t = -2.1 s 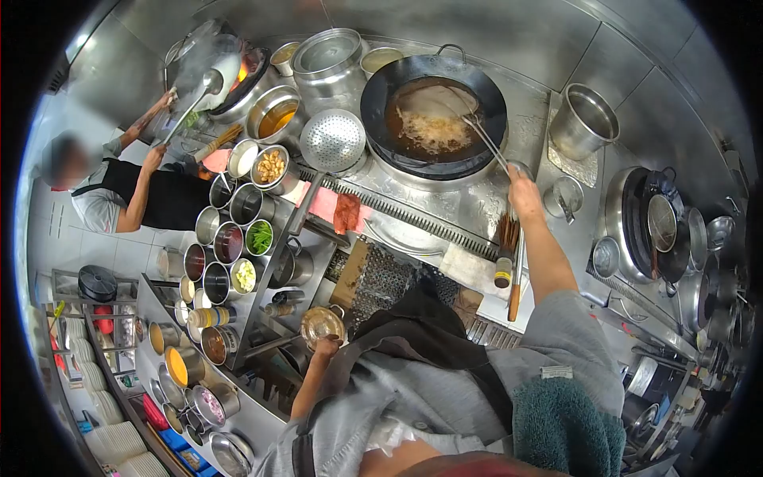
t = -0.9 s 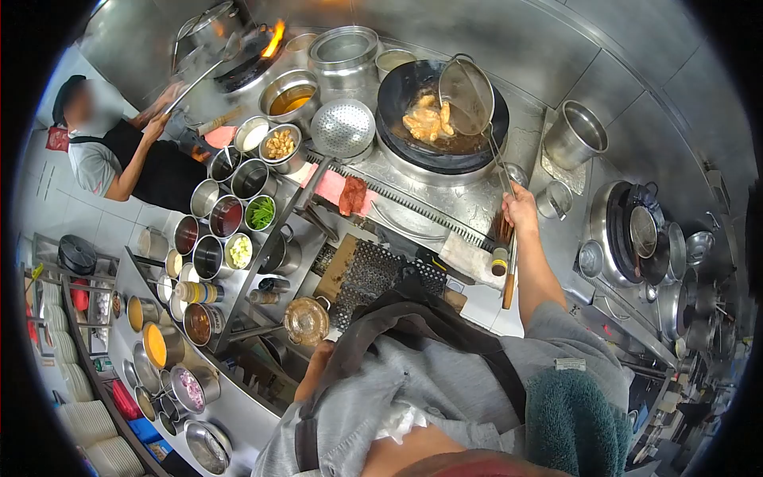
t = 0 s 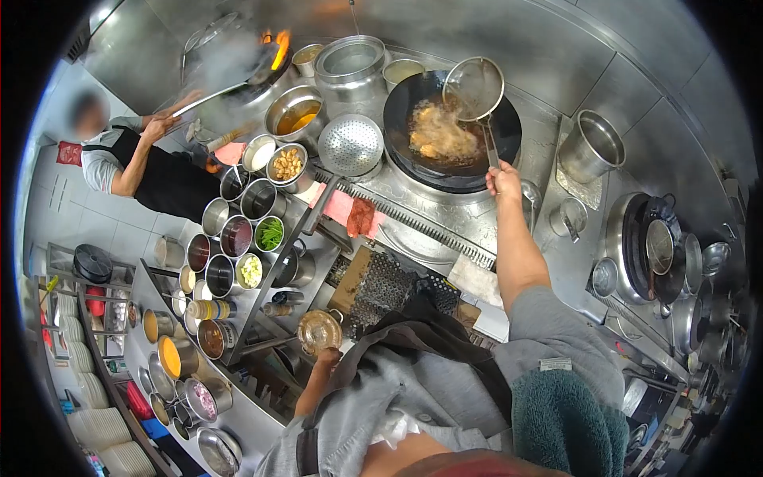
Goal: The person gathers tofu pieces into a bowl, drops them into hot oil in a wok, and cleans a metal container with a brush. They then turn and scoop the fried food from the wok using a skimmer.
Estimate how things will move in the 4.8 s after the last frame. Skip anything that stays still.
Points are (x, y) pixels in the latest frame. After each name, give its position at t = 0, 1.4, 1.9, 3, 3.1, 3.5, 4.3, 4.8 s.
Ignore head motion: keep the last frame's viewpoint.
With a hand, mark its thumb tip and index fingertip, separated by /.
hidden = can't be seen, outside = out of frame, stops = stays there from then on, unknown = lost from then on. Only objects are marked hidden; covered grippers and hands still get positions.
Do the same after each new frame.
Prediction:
large wire mesh skimmer: (473, 89) (459, 138) hidden hidden hidden hidden hidden hidden
left hand: (342, 355)/(341, 359) (338, 401)/(333, 395) outside/(300, 473) outside outside outside outside unknown
right hand: (490, 167)/(490, 160) (485, 254)/(486, 234) (308, 421)/(301, 421) (323, 399)/(321, 396) (323, 394)/(321, 391) (317, 427)/(313, 427) (324, 424)/(321, 422) outside

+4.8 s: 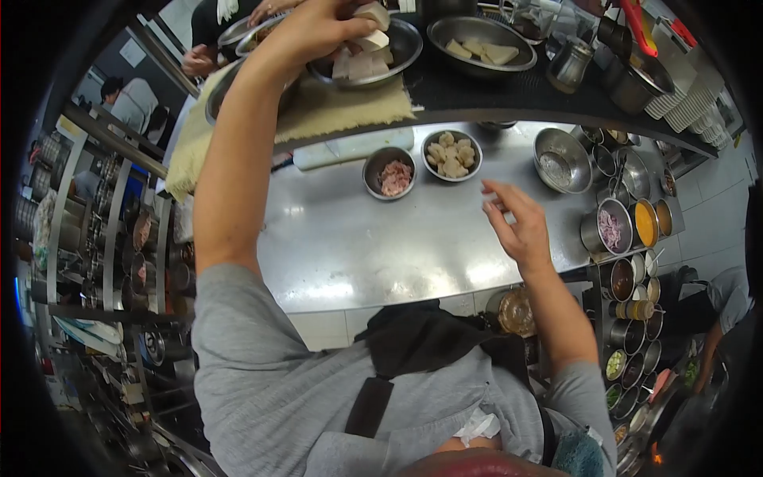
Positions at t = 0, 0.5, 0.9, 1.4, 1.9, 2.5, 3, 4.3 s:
steel bowl of tofu: (370, 57) (371, 72) (540, 250) (598, 411) outside outside outside outside
handful of white tofu cubes: (372, 26) (273, 64) (497, 220) (573, 387) (575, 463) (569, 469) stops
left hand: (378, 22)/(377, 13) (249, 57)/(278, 40) (530, 248)/(526, 235) (578, 412)/(587, 403) outside/(583, 470) (581, 452)/(587, 449) outside (581, 475)/(584, 473)
right hand: (490, 204)/(487, 181) (414, 101)/(421, 83) (538, 295)/(555, 284) (568, 426)/(581, 429) outside outside outside outside

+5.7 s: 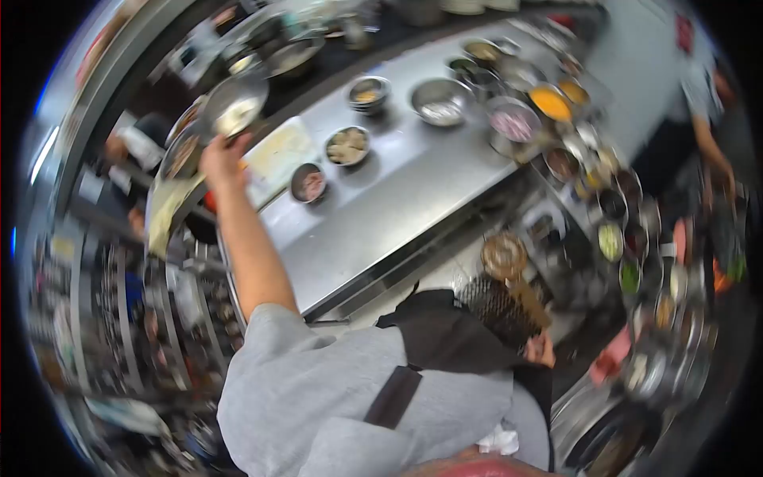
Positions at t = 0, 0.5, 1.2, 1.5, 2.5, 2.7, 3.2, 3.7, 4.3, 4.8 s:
handful of white tofu cubes: (637, 374) (637, 374) (637, 374) (637, 374) (647, 371) (647, 372) (649, 371) (666, 375) (682, 399) (647, 452)
perforated steel strainer scoop: (647, 370) (647, 370) (647, 370) (645, 372) (644, 370) (644, 369) (642, 367) (654, 368) (673, 383) (659, 431)
long steel ladle with wooden handle: outside outside outside outside (669, 393) (652, 393) (630, 402) (622, 403) (637, 426) outside
left hand: (219, 135)/(224, 130) (451, 151)/(455, 139) (597, 353)/(605, 349) (632, 323)/(638, 315) (646, 348)/(642, 348) (645, 348)/(641, 348) (641, 344)/(638, 343) (640, 360)/(639, 359) (659, 371)/(659, 369) (656, 407)/(656, 405)
right hand: (529, 343)/(541, 332) (510, 428)/(511, 429) outside outside (670, 402)/(669, 399) (646, 408)/(646, 404) (604, 420)/(618, 423) (582, 424)/(600, 426) (588, 444)/(608, 448) outside

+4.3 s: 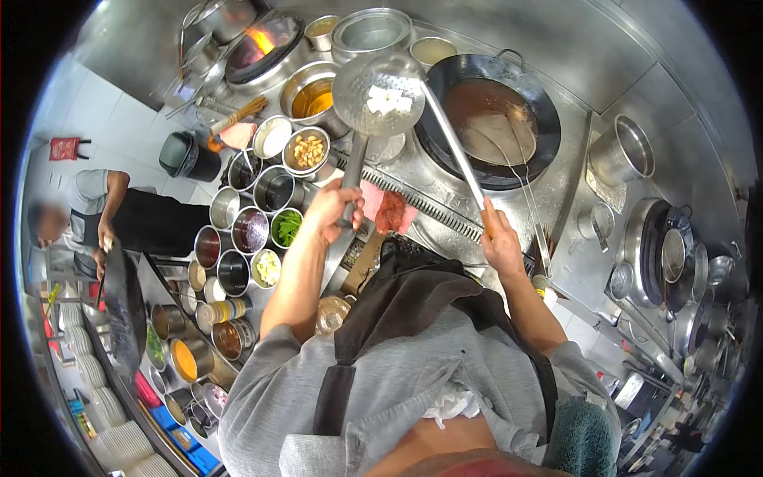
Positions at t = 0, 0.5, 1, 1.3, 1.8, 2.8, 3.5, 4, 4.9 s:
large wire mesh skimmer: (500, 141) (500, 141) (500, 141) (500, 141) (500, 141) (500, 141) (500, 141) (497, 120) (499, 137)
handful of white tofu cubes: (387, 101) (479, 100) (483, 115) hidden hidden hidden hidden hidden hidden
perforated steel strainer scoop: (378, 94) (444, 63) (370, 98) (372, 142) (383, 130) stops
long steel ladle with wooden handle: (447, 131) (575, 179) (601, 267) (576, 283) (561, 272) (556, 251) (560, 270) stops
left hand: (360, 191)/(359, 187) (414, 127)/(412, 125) (352, 205)/(348, 197) (335, 199)/(338, 205) (343, 324)/(343, 320) (388, 317)/(390, 316) (381, 343)/(380, 343) (375, 372)/(373, 373) (378, 336)/(377, 335)
right hand: (488, 235)/(488, 200) (552, 297)/(571, 270) (561, 356)/(581, 333) (547, 358)/(566, 337) (552, 335)/(563, 316) (543, 319)/(552, 304) (547, 264)/(557, 246) (539, 220)/(541, 197) (562, 237)/(560, 213)

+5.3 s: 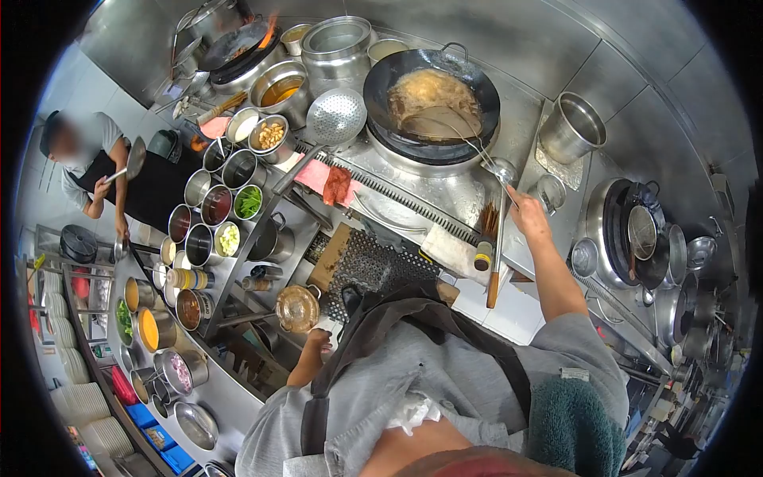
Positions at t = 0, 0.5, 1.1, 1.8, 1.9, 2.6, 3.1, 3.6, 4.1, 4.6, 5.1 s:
large wire mesh skimmer: (439, 125) (438, 104) (437, 119) (435, 103) (441, 109) (439, 112) (440, 114) (440, 114) (440, 114) (441, 98) (438, 89)
left hand: (332, 332)/(331, 332) (327, 305)/(329, 306) (330, 326)/(329, 328) (334, 307)/(336, 310) (335, 324)/(332, 328) (326, 322)/(324, 329) (337, 325)/(334, 329) (357, 274)/(352, 279) (325, 282)/(321, 286) (308, 272)/(307, 274) (301, 268)/(301, 270)
right hand: (516, 209)/(510, 185) (502, 175)/(496, 154) (515, 200)/(507, 180) (499, 182)/(494, 162) (504, 195)/(498, 174) (481, 207)/(483, 180) (507, 251)/(517, 238) (518, 289)/(525, 283) (474, 199)/(485, 177) (460, 176)/(466, 156) (459, 161)/(465, 144)

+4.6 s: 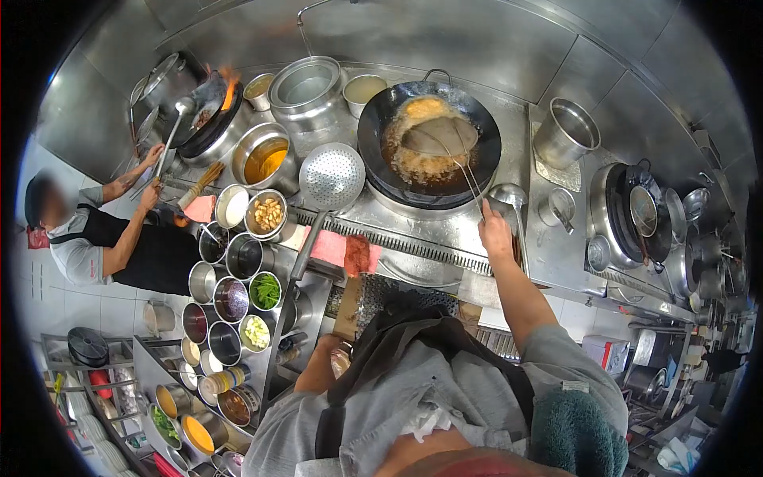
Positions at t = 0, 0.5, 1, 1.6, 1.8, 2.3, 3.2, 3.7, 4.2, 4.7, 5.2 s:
large wire mesh skimmer: (440, 137) (436, 128) (439, 155) (427, 149) (430, 155) (429, 161) (440, 167) (537, 121) (635, 195) (625, 213) (598, 171)
dark red cloth: (356, 255) (356, 255) (356, 255) (356, 255) (356, 255) (356, 255) (359, 253) (408, 202) (552, 112) (559, 118) (524, 78)
steel oil pot: (565, 134) (565, 134) (565, 134) (565, 134) (565, 134) (565, 134) (565, 134) (565, 134) (568, 134) (572, 136) (555, 112)
left hand: (344, 340)/(342, 342) (334, 336)/(335, 339) (343, 334)/(340, 337) (343, 329)/(344, 332) (340, 335)/(341, 339) (343, 337)/(340, 329) (361, 259)/(351, 243) (414, 197)/(410, 184) (563, 106)/(551, 102) (563, 116)/(554, 107) (525, 79)/(524, 70)
right hand: (484, 223)/(486, 201) (481, 208)/(483, 189) (500, 244)/(499, 221) (504, 224)/(498, 205) (510, 229)/(505, 210) (503, 243)/(499, 224) (519, 248)/(516, 227) (570, 245)/(570, 231) (604, 282)/(601, 279) (598, 296)/(594, 296) (583, 271)/(579, 268)

